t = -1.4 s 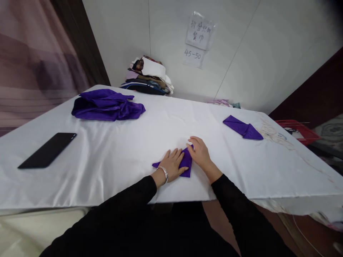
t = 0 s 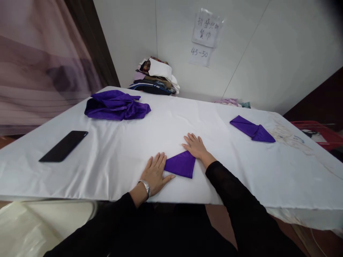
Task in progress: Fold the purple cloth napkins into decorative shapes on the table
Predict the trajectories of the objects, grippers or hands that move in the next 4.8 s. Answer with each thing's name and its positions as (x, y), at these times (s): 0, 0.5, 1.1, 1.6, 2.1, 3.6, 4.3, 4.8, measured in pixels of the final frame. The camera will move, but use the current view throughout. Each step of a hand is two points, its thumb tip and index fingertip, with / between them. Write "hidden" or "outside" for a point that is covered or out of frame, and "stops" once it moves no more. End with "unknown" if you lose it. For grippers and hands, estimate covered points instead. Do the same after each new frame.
left hand: (174, 175)/(168, 157) (165, 171)/(157, 155) (194, 174)/(186, 156) (175, 168)/(165, 152) (195, 171)/(189, 154) (172, 177)/(166, 158) (186, 173)/(179, 154) (172, 169)/(163, 153)

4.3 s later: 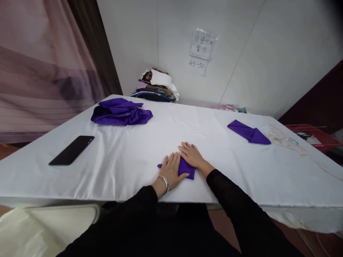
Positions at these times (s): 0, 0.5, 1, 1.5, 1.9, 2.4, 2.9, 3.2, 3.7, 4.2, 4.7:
purple napkin folded into a triangle: (182, 166) (182, 166) (182, 166) (182, 166) (182, 166) (182, 166) (182, 166) (182, 166) (185, 163) (183, 157) (178, 154)
left hand: (188, 173)/(181, 156) (174, 170)/(166, 156) (184, 175)/(178, 158) (186, 171)/(178, 153) (185, 177)/(179, 159) (180, 171)/(172, 155) unknown
right hand: (180, 154)/(178, 147) (179, 154)/(178, 147) (180, 154)/(178, 147) (180, 153)/(179, 147) (181, 153)/(178, 147) (180, 153)/(179, 147) (184, 149)/(183, 142) (188, 144)/(190, 138) (194, 143)/(192, 139) (193, 163)/(188, 152) (189, 156)/(190, 149)

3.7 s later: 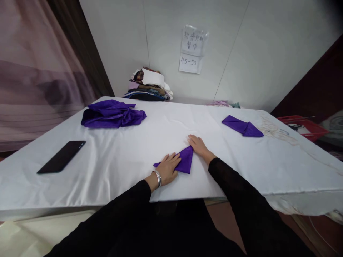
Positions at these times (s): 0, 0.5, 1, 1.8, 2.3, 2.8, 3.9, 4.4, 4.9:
purple napkin folded into a triangle: (181, 161) (178, 155) (174, 153) stops
left hand: (175, 171)/(181, 159) (172, 154)/(179, 155) (165, 145)/(165, 143) (177, 160)/(179, 147) (173, 160)/(171, 147) (152, 163)/(152, 155) (150, 159)/(155, 157) (150, 159)/(152, 158) (149, 158)/(152, 159)
right hand: (189, 141)/(187, 136) (188, 160)/(183, 150) (184, 154)/(185, 146) (168, 158)/(169, 144) (179, 164)/(179, 149) stops

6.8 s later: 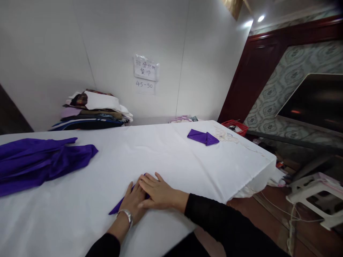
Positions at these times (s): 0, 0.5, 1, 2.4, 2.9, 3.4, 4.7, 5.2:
left hand: (149, 197)/(152, 182) (157, 195)/(151, 180) unknown
right hand: (139, 208)/(139, 179) (154, 205)/(153, 181) (181, 183)/(178, 176) unknown

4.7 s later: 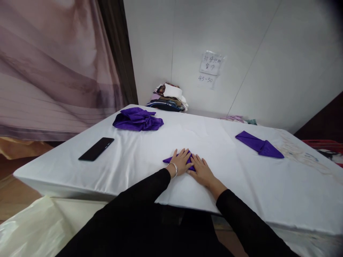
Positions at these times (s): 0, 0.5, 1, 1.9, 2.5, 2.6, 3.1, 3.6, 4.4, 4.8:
purple napkin folded into a triangle: (185, 160) (185, 160) (185, 160) (185, 160) (187, 159) (187, 159) (189, 160) (197, 151) (196, 164) (197, 159)
left hand: (192, 163)/(190, 153) (173, 159)/(172, 151) (190, 163)/(189, 153) (186, 161)/(186, 152) (186, 156)/(186, 154) (187, 157)/(187, 155) (191, 156)/(192, 155) (186, 138)/(187, 141) (199, 157)/(201, 155) (194, 159)/(195, 157)
right hand: (188, 171)/(190, 157) (188, 171)/(190, 157) (188, 171)/(190, 157) (190, 171)/(193, 156) (196, 171)/(198, 158) (196, 166)/(199, 154) (191, 156)/(188, 151) (201, 148)/(199, 145) (206, 158)/(204, 152) (203, 157)/(201, 153)

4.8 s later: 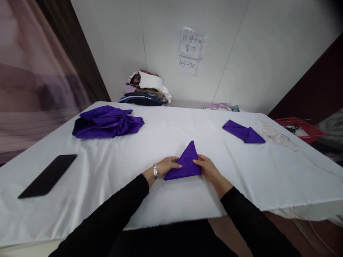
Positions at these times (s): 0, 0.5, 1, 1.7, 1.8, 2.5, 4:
purple napkin folded into a triangle: (187, 164) (183, 165) (182, 166) (182, 168) (182, 168) (181, 169) (179, 169)
left hand: (184, 166)/(185, 161) (172, 166)/(172, 160) (170, 167)/(172, 162) (169, 166)/(171, 162) (168, 166)/(172, 162) stops
right hand: (193, 161)/(191, 155) (197, 158)/(195, 149) (193, 152)/(186, 143) (194, 152)/(190, 145) (194, 151)/(190, 146) (190, 156)/(186, 149) (183, 153)/(184, 145)

